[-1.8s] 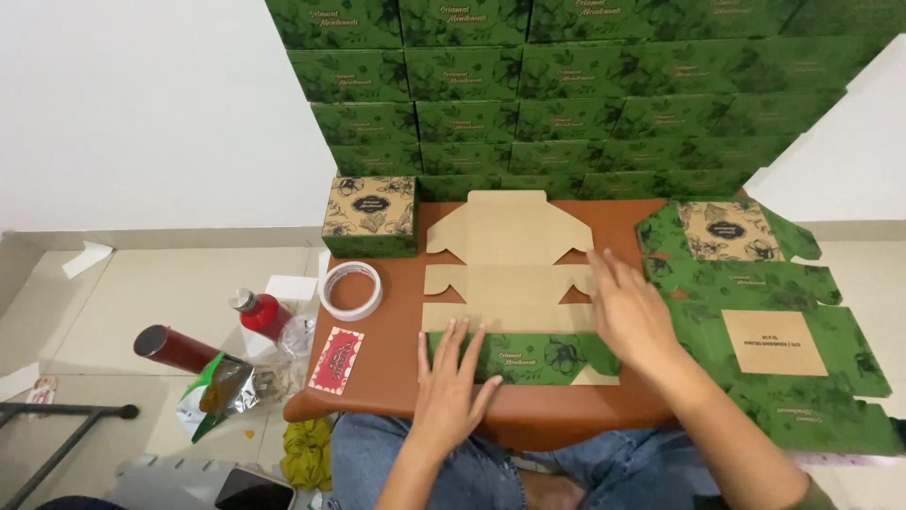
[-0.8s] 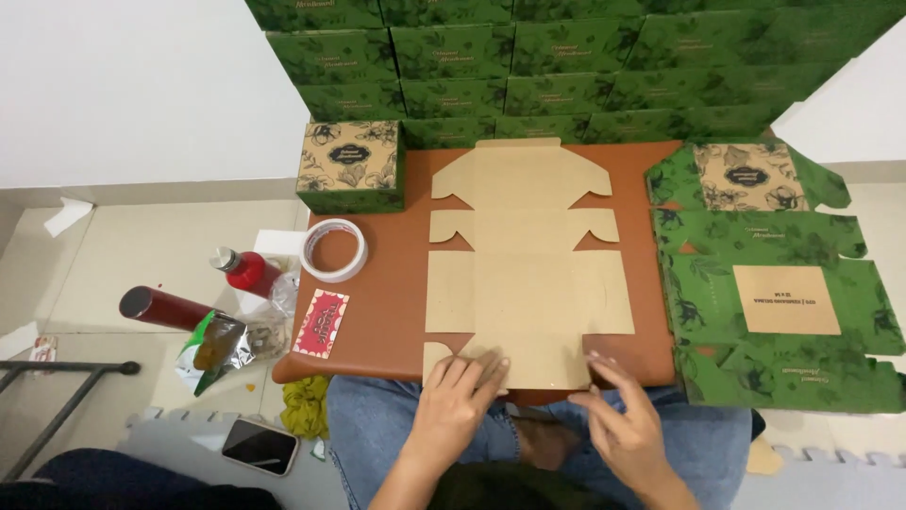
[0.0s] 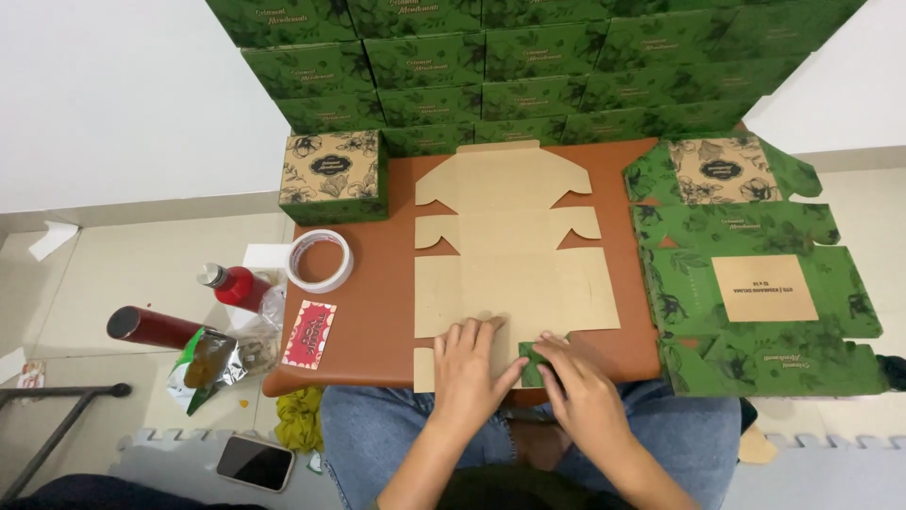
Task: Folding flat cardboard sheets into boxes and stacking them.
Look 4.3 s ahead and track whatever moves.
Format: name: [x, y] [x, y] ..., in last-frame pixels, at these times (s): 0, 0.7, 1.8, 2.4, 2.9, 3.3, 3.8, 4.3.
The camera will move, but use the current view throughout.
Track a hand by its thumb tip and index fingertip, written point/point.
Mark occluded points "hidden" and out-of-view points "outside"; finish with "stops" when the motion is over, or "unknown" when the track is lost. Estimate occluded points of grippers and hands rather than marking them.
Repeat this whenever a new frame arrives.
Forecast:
left hand: [524, 360]/[499, 319] [537, 355]/[527, 290] [538, 354]/[525, 313] [534, 355]/[522, 313] [534, 356]/[521, 314] [535, 354]/[522, 313] [534, 357]/[528, 317] [481, 368]/[428, 328]
right hand: [542, 372]/[540, 345] [552, 369]/[542, 329] [549, 288]/[542, 260] [538, 223]/[552, 199] [521, 192]/[528, 163] [511, 201]/[534, 170] [532, 297]/[542, 252] [552, 369]/[556, 317]

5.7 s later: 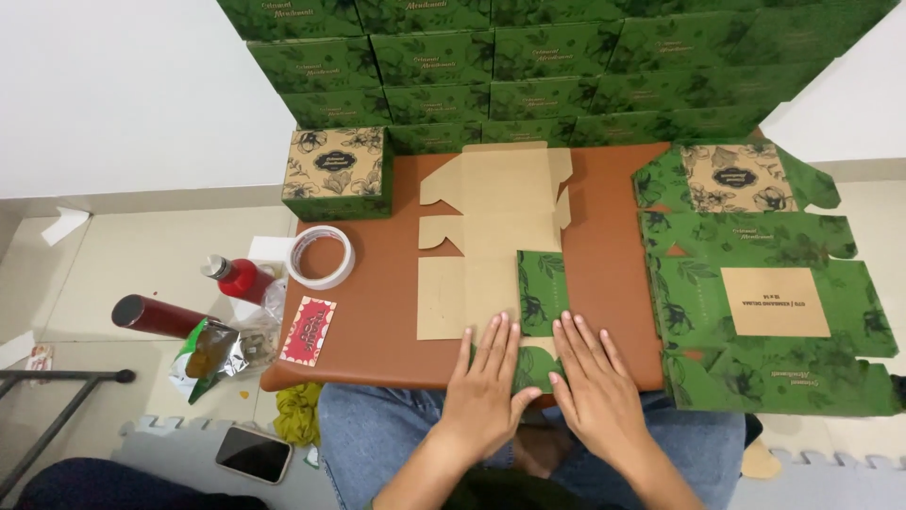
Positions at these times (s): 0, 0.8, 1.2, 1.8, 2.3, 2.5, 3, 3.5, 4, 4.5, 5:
left hand: [540, 389]/[513, 327] [489, 387]/[439, 345] [489, 387]/[487, 332] [486, 306]/[486, 263] [497, 351]/[490, 310] [494, 296]/[472, 256] [502, 290]/[480, 243] [506, 254]/[479, 216] [506, 239]/[481, 220] [500, 225]/[488, 186] [490, 188]/[485, 157]
right hand: [553, 377]/[560, 322] [554, 389]/[508, 368] [553, 390]/[506, 368] [556, 398]/[510, 367] [550, 395]/[510, 371] [549, 393]/[509, 371] [547, 389]/[510, 370] [547, 388]/[510, 369] [546, 391]/[509, 371] [547, 391]/[509, 371] [553, 393]/[515, 371]

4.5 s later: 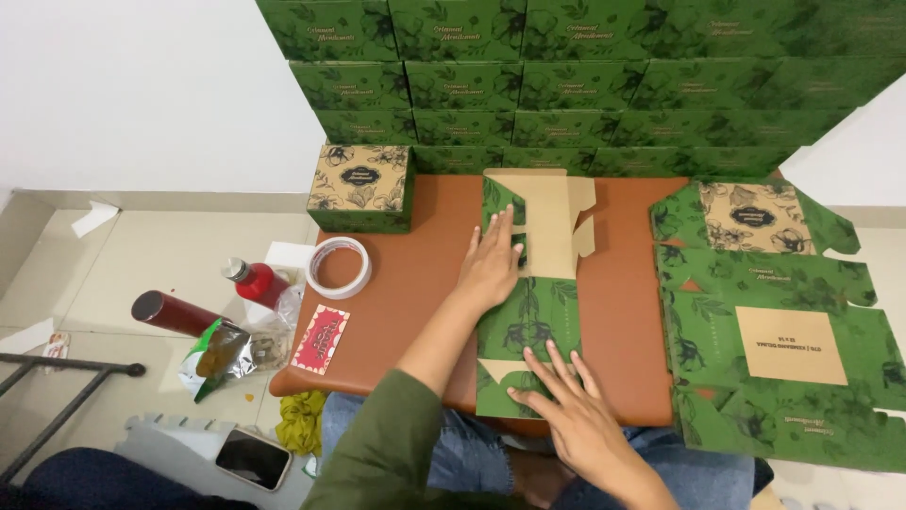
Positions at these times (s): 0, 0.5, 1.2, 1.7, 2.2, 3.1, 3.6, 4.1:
green and tan floral cardboard box: [528, 288] [529, 288] [520, 327] [517, 329] [507, 323] [505, 329] [508, 330] [515, 328]
left hand: [515, 247]/[505, 208] [506, 211]/[503, 180] [424, 315]/[396, 287] [491, 381]/[505, 328] [539, 369]/[532, 370] [535, 375]/[531, 377] [547, 379]/[547, 384] [561, 402]/[564, 412]
right hand: [553, 416]/[516, 393] [559, 419]/[521, 394] [612, 401]/[610, 401] [665, 410]/[668, 357] [633, 399]/[628, 394] [616, 390]/[614, 387] [592, 390]/[598, 393] [631, 386]/[620, 384]

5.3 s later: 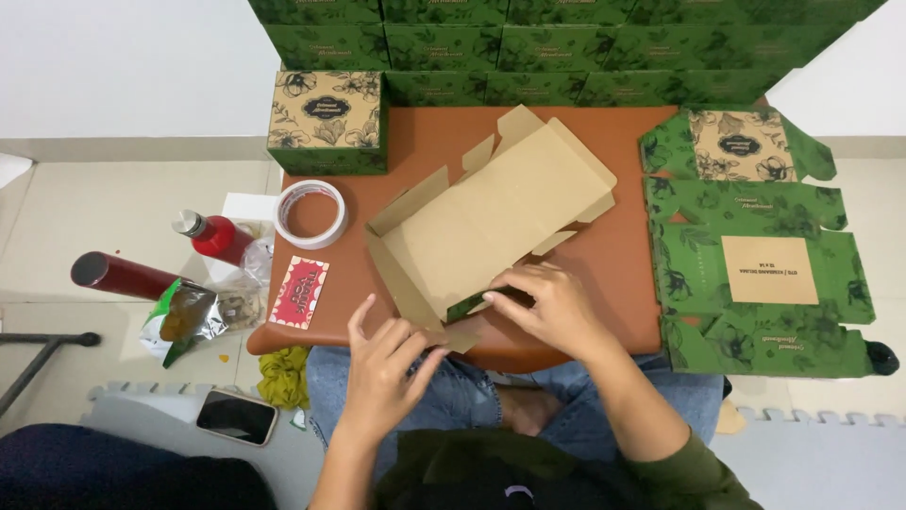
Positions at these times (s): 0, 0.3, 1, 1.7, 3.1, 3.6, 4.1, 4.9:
green and tan floral cardboard box: [484, 227] [492, 227] [507, 231] [506, 237] [496, 239] [507, 234] stops
left hand: [442, 351]/[437, 342] [442, 326]/[436, 323] [466, 305]/[455, 311] [464, 298]/[454, 308] [471, 344]/[475, 314] [482, 302]/[487, 295] [495, 292]/[503, 293] [499, 313]/[513, 296]
right hand: [492, 299]/[495, 289] [484, 298]/[488, 293] [559, 305]/[565, 253] [554, 281]/[532, 291] [534, 291]/[528, 265] [528, 312]/[526, 314] [524, 310]/[525, 314] [529, 317]/[524, 302]

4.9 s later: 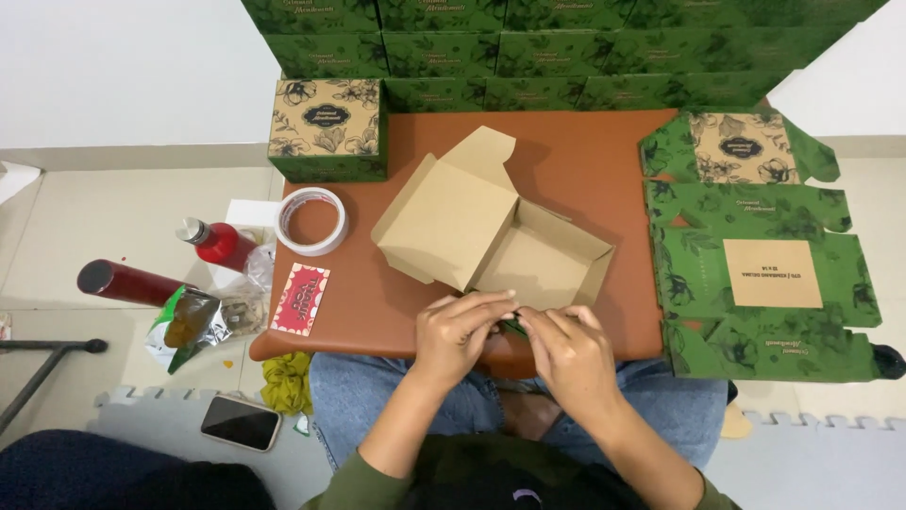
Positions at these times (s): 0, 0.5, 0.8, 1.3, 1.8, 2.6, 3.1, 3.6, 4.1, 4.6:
green and tan floral cardboard box: [503, 241] [504, 253] [495, 266] [498, 276] [513, 264] [520, 263] [520, 261] [529, 257] [527, 288] [526, 296]
red card with patterned border: [300, 299] [300, 299] [300, 299] [345, 323] [506, 375] [504, 287] [509, 285] [509, 285] [509, 285] hidden
left hand: [499, 321]/[512, 304] [530, 360]/[535, 320] [370, 309]/[363, 284] [353, 361]/[342, 320] [484, 373]/[489, 365] [492, 355]/[479, 351] [458, 335]/[457, 315] [456, 252]/[421, 208] [448, 303]/[442, 252] [455, 332]/[442, 272]
right hand: [529, 325]/[523, 310] [599, 327]/[591, 300] [555, 358]/[538, 341] [514, 395]/[489, 361] [516, 391]/[507, 350] [521, 304]/[520, 301] [588, 204]/[600, 190] [617, 247]/[626, 195] [594, 286]/[599, 237] [584, 328]/[581, 271]

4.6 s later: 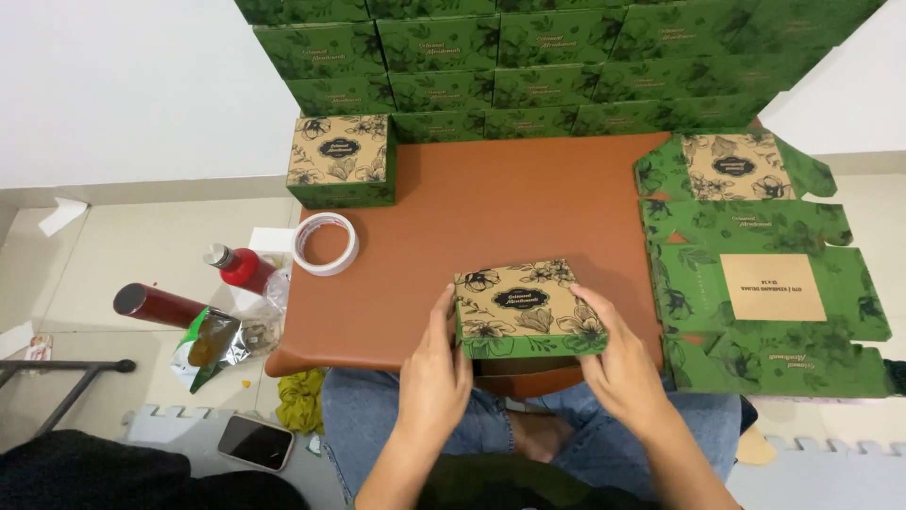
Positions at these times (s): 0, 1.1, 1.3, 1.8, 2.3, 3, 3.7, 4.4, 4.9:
green and tan floral cardboard box: [527, 315] [526, 309] [525, 311] [525, 312] [524, 312] [591, 272] outside outside outside
left hand: [458, 350]/[445, 292] [447, 381]/[453, 324] [473, 366]/[468, 344] [470, 369]/[473, 352] [479, 378]/[477, 350] [537, 370]/[514, 331] [512, 311]/[493, 264] [511, 314]/[493, 267] [510, 319]/[494, 269]
right hand: [586, 347]/[581, 289] [611, 359]/[609, 326] [584, 365]/[588, 343] [594, 374]/[584, 354] [560, 375]/[578, 351] [601, 336]/[633, 304] outside outside outside

